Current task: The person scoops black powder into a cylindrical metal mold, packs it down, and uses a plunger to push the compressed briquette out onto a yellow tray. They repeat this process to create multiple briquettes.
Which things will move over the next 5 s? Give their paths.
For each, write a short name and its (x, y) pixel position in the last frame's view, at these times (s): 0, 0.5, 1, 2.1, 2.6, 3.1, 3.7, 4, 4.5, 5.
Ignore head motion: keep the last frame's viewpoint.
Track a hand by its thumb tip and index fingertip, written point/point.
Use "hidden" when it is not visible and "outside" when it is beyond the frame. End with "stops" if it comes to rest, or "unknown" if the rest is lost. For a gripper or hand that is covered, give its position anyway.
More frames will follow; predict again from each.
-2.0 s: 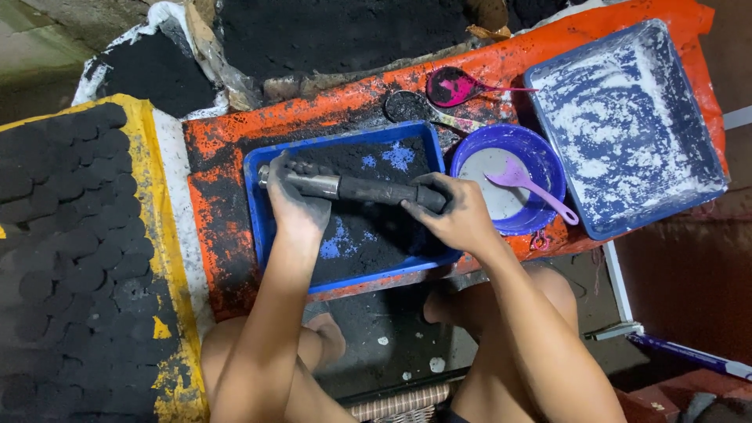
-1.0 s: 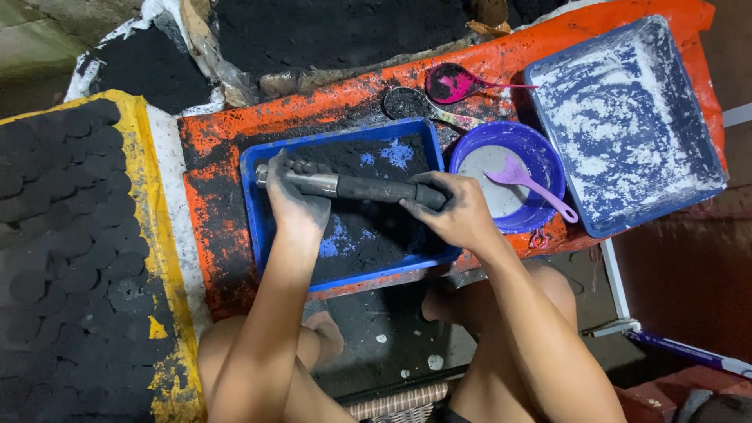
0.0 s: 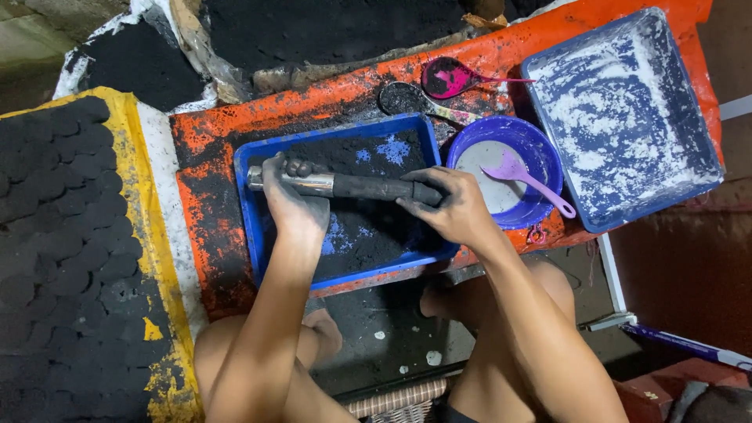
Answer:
cylindrical metal mold: (293, 182) (295, 185) (296, 187) (291, 190) (293, 195) (291, 193) (292, 195) (313, 193) (318, 197) (319, 200)
black plunger rod: (385, 188) (388, 190) (389, 192) (385, 196) (386, 198) (385, 197) (386, 197) (389, 200) stops
left hand: (281, 152)/(284, 170) (282, 154)/(288, 171) (286, 158)/(289, 177) (283, 160)/(285, 185) (285, 165)/(285, 189) (284, 164)/(283, 187) (284, 165)/(289, 188) (306, 164)/(309, 189) (309, 170)/(312, 189) (315, 174)/(318, 196)
right hand: (400, 197)/(403, 180) (403, 199)/(404, 181) (405, 201)/(406, 184) (402, 204)/(402, 188) (403, 206)/(401, 191) (400, 205)/(401, 189) (402, 207)/(400, 190) (398, 211)/(394, 191) (397, 210)/(396, 192) (397, 217)/(397, 196)

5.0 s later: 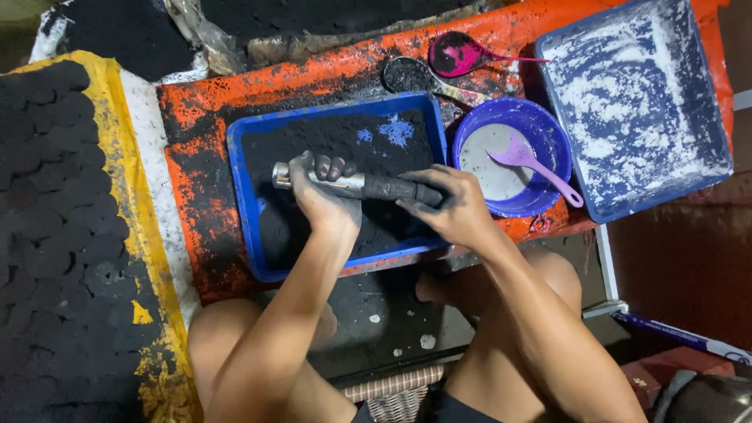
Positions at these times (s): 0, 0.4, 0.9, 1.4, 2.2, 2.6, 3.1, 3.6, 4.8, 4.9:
cylindrical metal mold: (318, 181) (355, 200) (366, 181) (356, 200) (375, 201) (386, 161) (379, 167) (371, 175) stops
black plunger rod: (391, 189) (410, 210) (426, 188) (416, 202) (424, 205) (432, 169) (420, 171) (417, 180) (423, 182) (423, 182)
black cylindrical briquette: hidden hidden hidden hidden (322, 217) (322, 217) (335, 209) (347, 200) stops
left hand: (315, 152)/(317, 176) (347, 175)/(349, 196) (326, 186)/(292, 202) (377, 191)/(381, 195) (392, 192)/(395, 201) (312, 192)/(289, 165) (313, 235)/(311, 219) (350, 196)/(346, 195) (348, 201)/(349, 195) (353, 203)/(352, 197)
right hand: (401, 202)/(401, 179) (412, 226)/(412, 202) (425, 203)/(426, 180) (413, 215)/(414, 195) (407, 224)/(411, 198) (412, 182)/(421, 160) (410, 192)/(420, 167) (367, 222)/(383, 189) (363, 237)/(362, 188) (360, 234)/(365, 183)

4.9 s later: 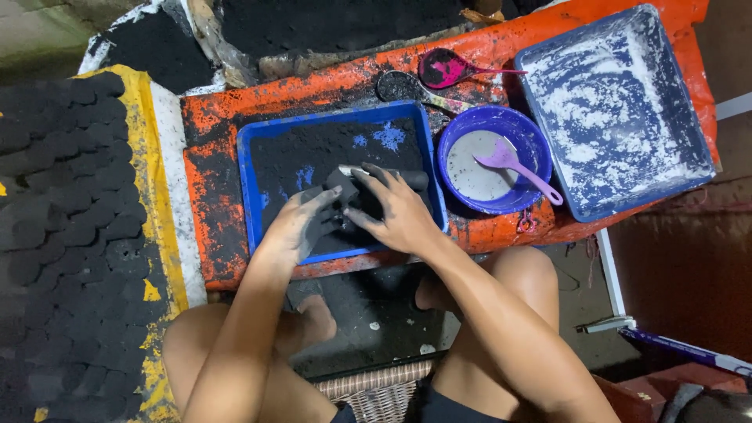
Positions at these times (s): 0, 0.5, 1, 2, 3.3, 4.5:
black cylindrical briquette: (341, 187) (355, 186) (350, 203) outside outside outside
left hand: (342, 189)/(344, 189) (349, 183)/(345, 182) (361, 219)/(342, 210) outside outside (318, 371)/(324, 347)
right hand: (346, 214)/(351, 170) (359, 208)/(365, 178) (346, 231)/(362, 207) (377, 304)/(378, 291) (374, 329)/(373, 295) (385, 334)/(385, 306)

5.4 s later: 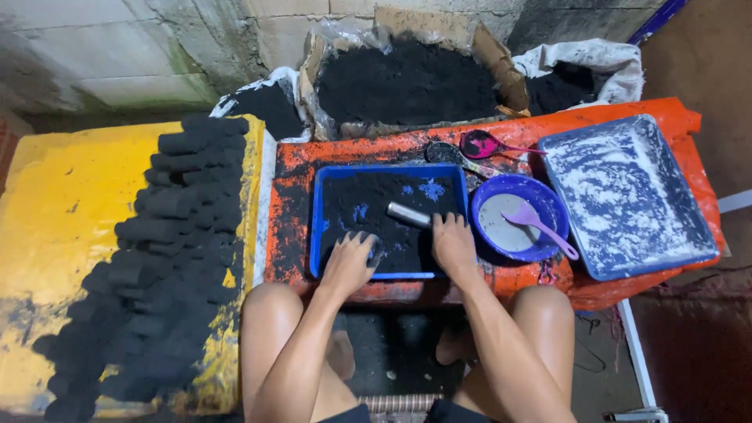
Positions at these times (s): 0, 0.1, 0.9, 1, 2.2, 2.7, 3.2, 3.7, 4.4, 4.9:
cylindrical metal mold: (409, 215) (404, 212) (363, 230) (361, 229) (354, 211) (387, 229) (411, 218) (410, 218) (416, 224) (417, 222)
black plunger rod: (438, 223) (436, 225) (418, 240) (419, 242) (403, 213) (435, 203) stops
left hand: (378, 260)/(378, 243) (381, 256)/(382, 233) (366, 244)/(372, 220) (364, 240)/(371, 222) (377, 214)/(359, 206) (387, 247)/(382, 221) (396, 254)/(370, 207) (358, 229)/(358, 217) (415, 226)/(405, 197) (421, 228)/(418, 203)
right hand: (441, 239)/(439, 217) (430, 247)/(433, 220) (445, 252)/(444, 242) (436, 260)/(436, 242) (416, 249)/(417, 223) (379, 241)/(379, 211) (402, 231)/(410, 211) (401, 232)/(410, 209) (403, 234)/(414, 211) (402, 227)/(411, 227)

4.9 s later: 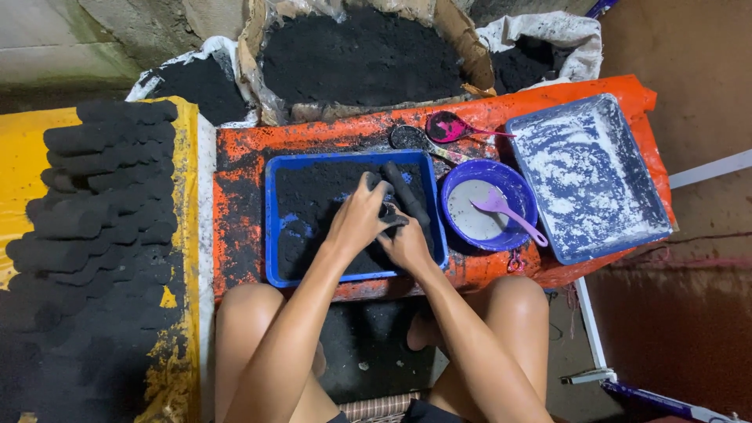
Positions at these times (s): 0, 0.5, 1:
left hand: (391, 223)/(388, 195) (391, 222)/(387, 194) (363, 238)/(359, 203)

